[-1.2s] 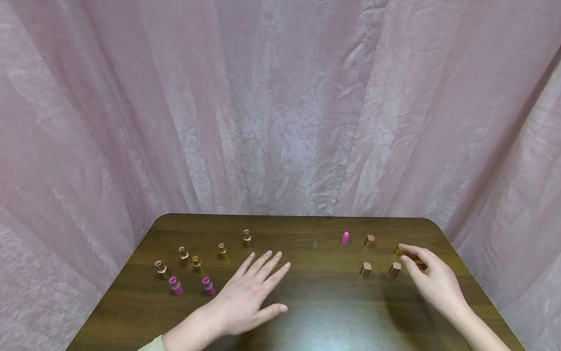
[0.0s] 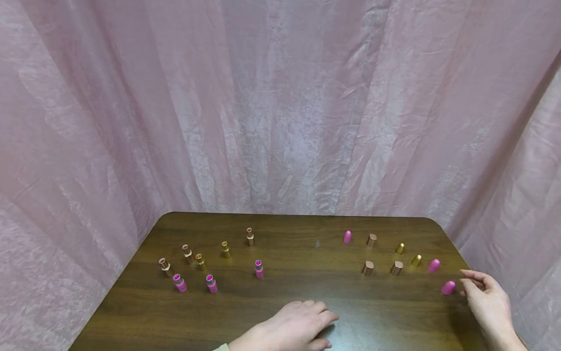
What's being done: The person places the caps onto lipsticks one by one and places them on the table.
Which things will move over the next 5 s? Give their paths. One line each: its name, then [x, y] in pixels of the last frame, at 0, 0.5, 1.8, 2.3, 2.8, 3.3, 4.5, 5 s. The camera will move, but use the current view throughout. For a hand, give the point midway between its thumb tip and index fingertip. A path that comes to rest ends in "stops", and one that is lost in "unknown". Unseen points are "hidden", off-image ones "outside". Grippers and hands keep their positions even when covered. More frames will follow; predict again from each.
pink lipstick cap: [448, 288] [449, 286] [366, 275] [342, 268] [336, 267] [336, 266] [334, 265] [329, 264]
pink lipstick tube: [259, 269] [259, 269] [259, 269] [259, 269] [259, 269] [260, 268] [280, 267] [290, 266]
left hand: [329, 329] [327, 321] [263, 278] [249, 270] [255, 269] [260, 269] [277, 268] [288, 268]
right hand: [454, 274] [442, 282] [359, 275] [335, 266] [329, 264] [330, 264] [327, 262] [324, 262]

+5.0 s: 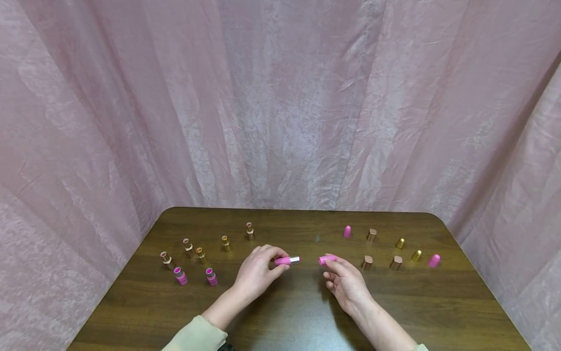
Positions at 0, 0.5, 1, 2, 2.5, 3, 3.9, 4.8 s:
pink lipstick cap: [327, 259] [320, 260] [314, 263] [315, 264] [315, 264] [315, 266] [315, 264] [313, 255]
pink lipstick tube: [287, 260] [297, 262] [298, 264] [300, 263] [300, 264] [301, 266] [300, 268] [311, 262]
left hand: [286, 263] [294, 264] [297, 265] [299, 264] [300, 265] [301, 266] [300, 269] [310, 263]
right hand: [322, 257] [314, 257] [309, 260] [310, 261] [309, 262] [308, 264] [310, 264] [336, 268]

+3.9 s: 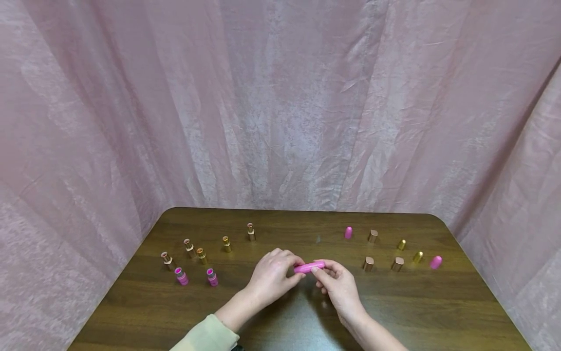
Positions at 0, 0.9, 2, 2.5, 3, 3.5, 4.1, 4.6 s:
pink lipstick cap: [316, 265] [315, 256] [321, 243] stops
pink lipstick tube: [302, 269] [312, 263] [320, 252] stops
pink lipstick cap: [436, 262] [436, 262] [436, 262] [436, 262] [436, 262] [436, 260] [439, 252] [396, 251]
left hand: [301, 270] [311, 263] [310, 252] [299, 271] [305, 304] [309, 310] [306, 309] [300, 304]
right hand: [311, 265] [337, 269] [360, 275] [405, 263] [446, 255] [431, 258] [430, 251] [391, 248]

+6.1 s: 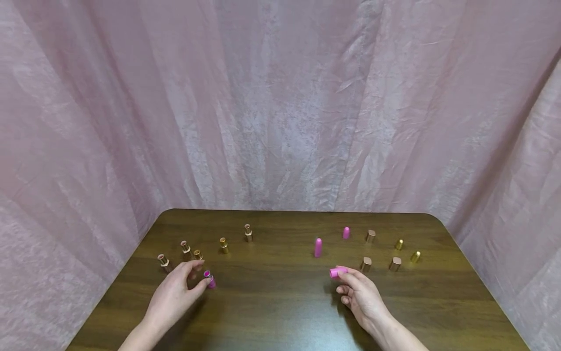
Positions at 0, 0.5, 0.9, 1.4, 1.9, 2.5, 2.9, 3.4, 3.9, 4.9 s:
pink lipstick cap: [338, 272] [338, 274] [338, 274] [339, 274] [341, 273] [335, 268] [327, 268] [321, 269] stops
pink lipstick tube: [209, 279] [210, 279] [209, 278] [218, 277] [249, 272] [284, 268] [297, 268] [301, 269] stops
left hand: [206, 269] [209, 280] [210, 281] [216, 281] [245, 275] [279, 269] [292, 269] [298, 270] [301, 270] [303, 274]
right hand: [333, 269] [334, 271] [333, 272] [333, 272] [335, 271] [330, 267] [322, 264] [317, 267] [313, 269] [314, 273]

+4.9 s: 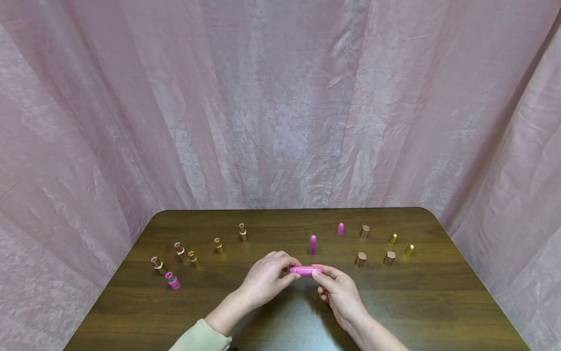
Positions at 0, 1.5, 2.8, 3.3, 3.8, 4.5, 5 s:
pink lipstick cap: [314, 270] [294, 249] [300, 242] stops
pink lipstick tube: [298, 270] [294, 256] [300, 251] stops
left hand: [298, 271] [293, 255] [289, 252] [271, 266] [260, 294] [247, 300] [240, 298]
right hand: [309, 270] [330, 274] [338, 272] [354, 238] [340, 226] [339, 229] [337, 220]

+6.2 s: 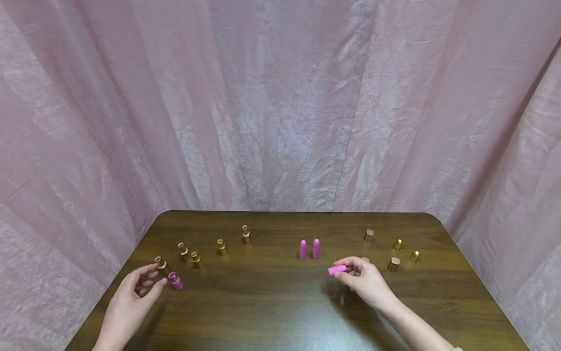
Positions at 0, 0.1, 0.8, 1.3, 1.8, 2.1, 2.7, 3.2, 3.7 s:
pink lipstick cap: [337, 269] [337, 271] [339, 279] [340, 281] [340, 281] [339, 281] [333, 278] [322, 279] [313, 281]
pink lipstick tube: [175, 281] [175, 281] [176, 281] [175, 279] [186, 279] [210, 279] [259, 279] [283, 279] [290, 282]
left hand: [162, 272] [161, 275] [174, 282] [178, 283] [186, 283] [209, 282] [256, 281] [279, 281] [286, 283]
right hand: [332, 269] [331, 270] [333, 278] [333, 279] [333, 279] [333, 279] [327, 277] [317, 277] [308, 280]

